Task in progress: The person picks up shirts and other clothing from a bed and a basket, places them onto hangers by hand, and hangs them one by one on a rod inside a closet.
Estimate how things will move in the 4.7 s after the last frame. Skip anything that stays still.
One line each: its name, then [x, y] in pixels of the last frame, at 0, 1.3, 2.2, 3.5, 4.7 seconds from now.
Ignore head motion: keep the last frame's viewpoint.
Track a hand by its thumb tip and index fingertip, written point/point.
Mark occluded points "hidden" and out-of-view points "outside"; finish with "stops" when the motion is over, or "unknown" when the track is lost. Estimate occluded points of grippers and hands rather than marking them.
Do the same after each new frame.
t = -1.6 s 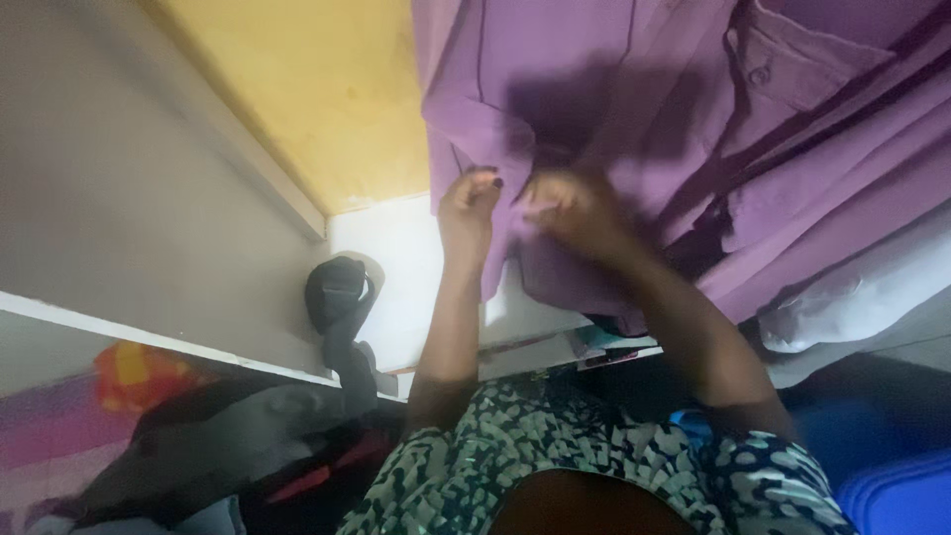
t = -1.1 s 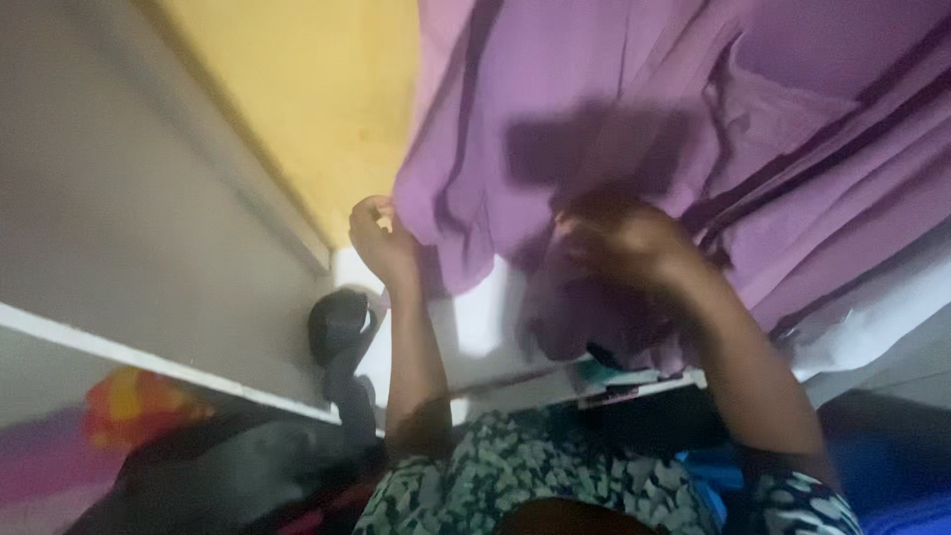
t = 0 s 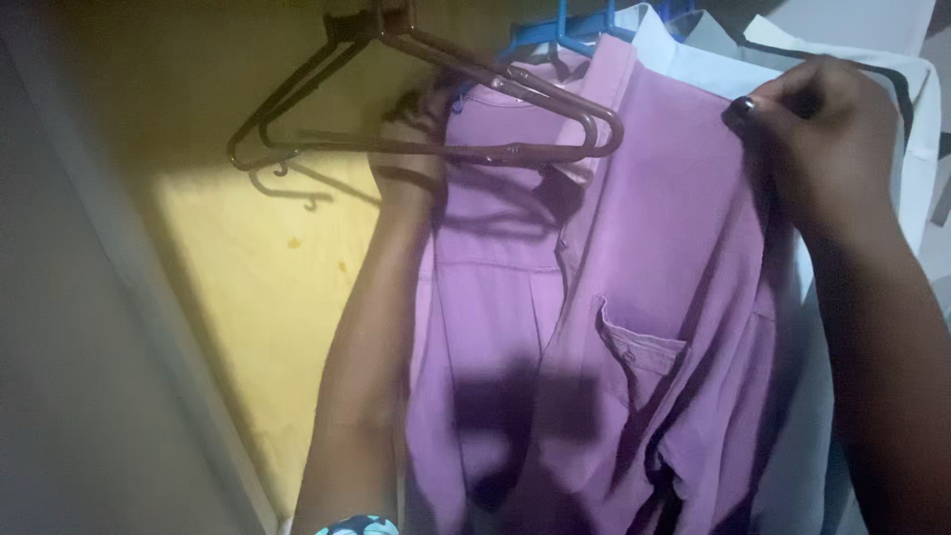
purple button-up shirt: [594, 297] [578, 314] [586, 401] outside hidden
left hand: [431, 91]/[430, 97] [392, 174]/[395, 165] [391, 265]/[399, 250] outside unknown
right hand: [740, 110]/[766, 108] [739, 202]/[736, 198] [733, 311]/[731, 315] outside outside

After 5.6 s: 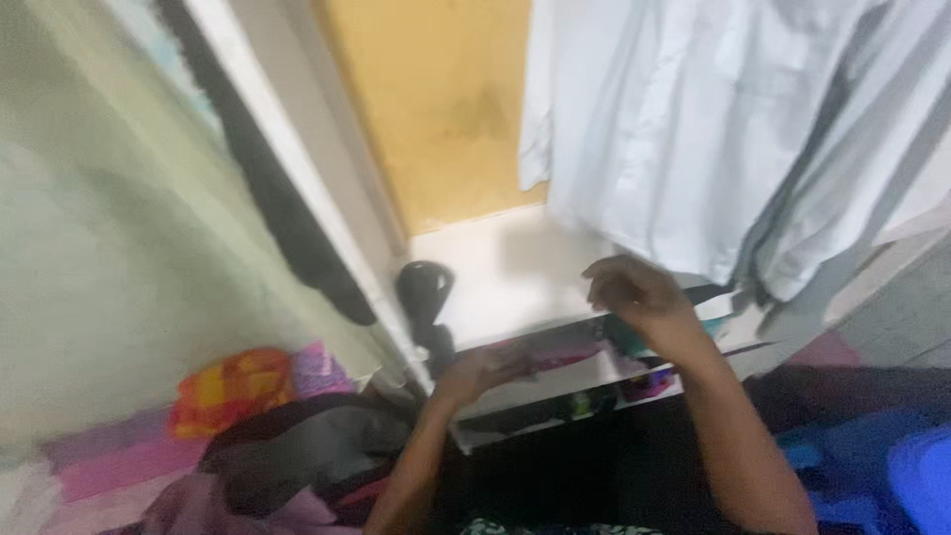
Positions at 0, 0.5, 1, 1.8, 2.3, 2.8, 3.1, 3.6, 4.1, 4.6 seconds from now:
bunch of brown plastic hangers: outside outside outside outside outside outside outside [912, 207] outside outside
left hand: [507, 380]/[502, 364] [762, 137]/[758, 131] outside [823, 22]/[819, 22] outside outside outside [906, 232]/[917, 218] outside outside
right hand: [600, 295]/[590, 280] outside outside outside [938, 109]/[897, 113] outside/[946, 129] outside [881, 341]/[917, 310] [928, 445]/[938, 447] outside

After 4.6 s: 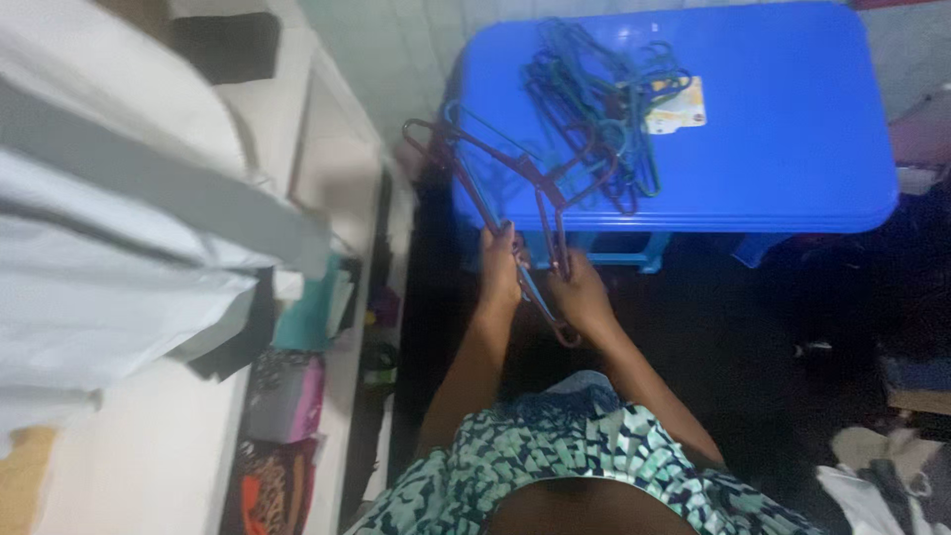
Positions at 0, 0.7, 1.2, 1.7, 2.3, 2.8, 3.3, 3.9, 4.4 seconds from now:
white button-up shirt: [104, 297] [104, 297] [104, 297] [104, 297] [104, 297] [104, 297] [104, 297] outside outside
blue plastic hanger: [520, 201] [606, 103] hidden hidden hidden hidden hidden hidden hidden
bunch of brown plastic hangers: [517, 215] [608, 107] [611, 116] hidden hidden hidden hidden hidden hidden
left hand: [509, 224]/[507, 227] [614, 136]/[593, 126] [614, 147]/[603, 146] [597, 169]/[588, 172] [455, 267]/[447, 255] [256, 332]/[245, 322] outside unknown
right hand: [553, 275]/[558, 259] [623, 140]/[626, 143] [626, 137]/[641, 124] [594, 152]/[596, 137] [429, 254]/[424, 244] [212, 291]/[201, 290] outside outside unknown

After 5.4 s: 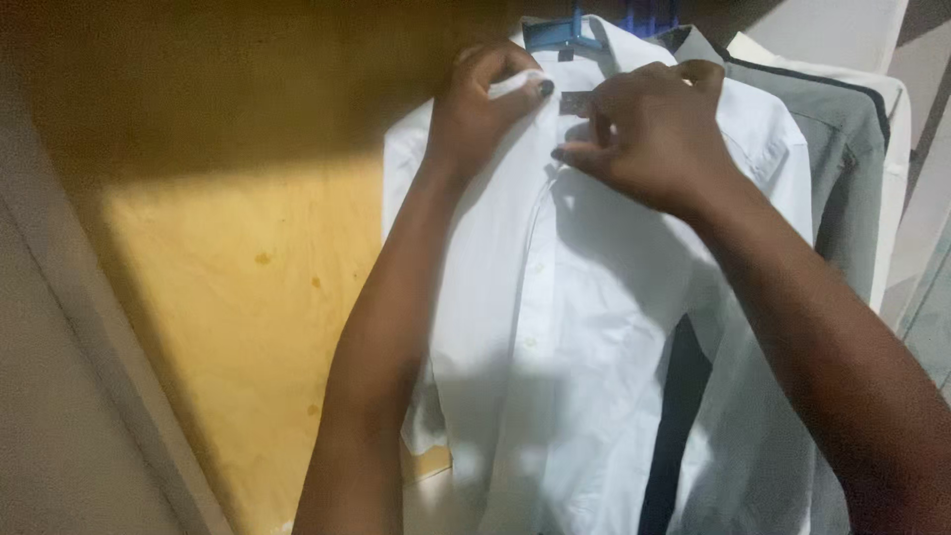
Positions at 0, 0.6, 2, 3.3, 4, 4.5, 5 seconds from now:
white button-up shirt: [580, 297] [575, 303] [592, 321] [582, 334] [580, 355] [581, 361] [568, 351]
left hand: [540, 84]/[531, 81] [538, 200]/[557, 185] [519, 143]/[502, 123] [533, 302]/[522, 289] [550, 291]/[537, 286] [550, 293]/[544, 293] [497, 249]/[499, 259]
right hand: [573, 156]/[593, 136] [568, 212]/[566, 193] [664, 140]/[681, 109] [553, 281]/[548, 276] [569, 285]/[564, 276] [570, 294]/[576, 284] [550, 352]/[564, 364]

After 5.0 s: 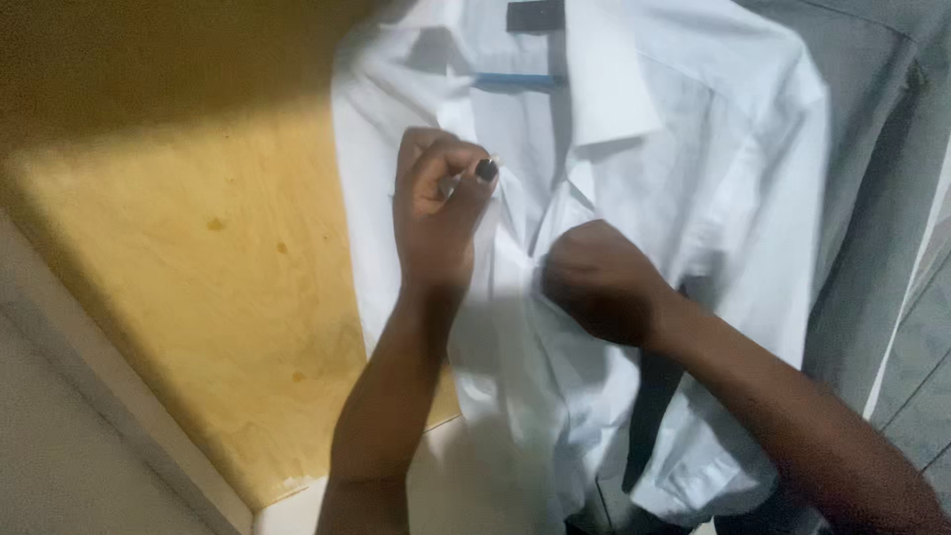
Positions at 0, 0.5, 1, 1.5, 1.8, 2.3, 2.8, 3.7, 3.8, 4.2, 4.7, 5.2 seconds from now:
white button-up shirt: [565, 267] [570, 265] [604, 266] [576, 300] [566, 361] [590, 426] [611, 476] outside hidden hidden hidden hidden
blue plastic hanger: [520, 79] [520, 79] [652, 87] [624, 68] [574, 81] stops
left hand: [487, 173]/[490, 184] [502, 165]/[504, 143] [602, 110]/[598, 85] [502, 96]/[500, 30] [447, 175]/[447, 160] [550, 416]/[540, 346] [633, 356]/[643, 345] unknown
right hand: [548, 277]/[563, 289] [591, 198]/[625, 165] [808, 101]/[810, 65] [670, 183]/[677, 151] [636, 218]/[633, 197] [644, 293]/[637, 278] outside/[818, 451] unknown

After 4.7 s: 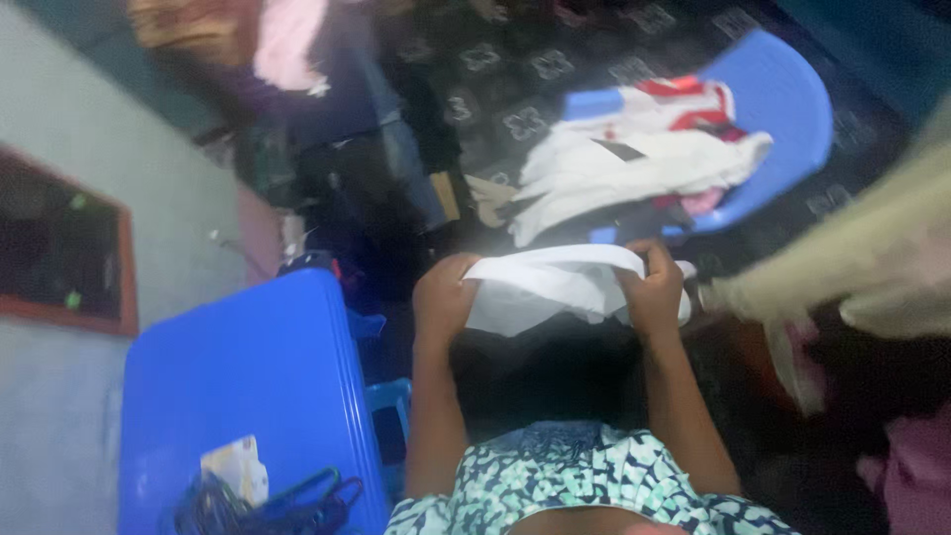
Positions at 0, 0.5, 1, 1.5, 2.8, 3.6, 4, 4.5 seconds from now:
white button-up shirt: [550, 285] [662, 330] [805, 375] [945, 403] outside hidden hidden hidden
left hand: [473, 279]/[478, 260] [666, 274]/[675, 261] [844, 351]/[861, 330] outside [843, 512]/[849, 505] outside outside unknown
right hand: [618, 269]/[623, 255] [713, 331]/[730, 307] [863, 364]/[874, 365] [869, 384]/[913, 382] outside outside outside outside

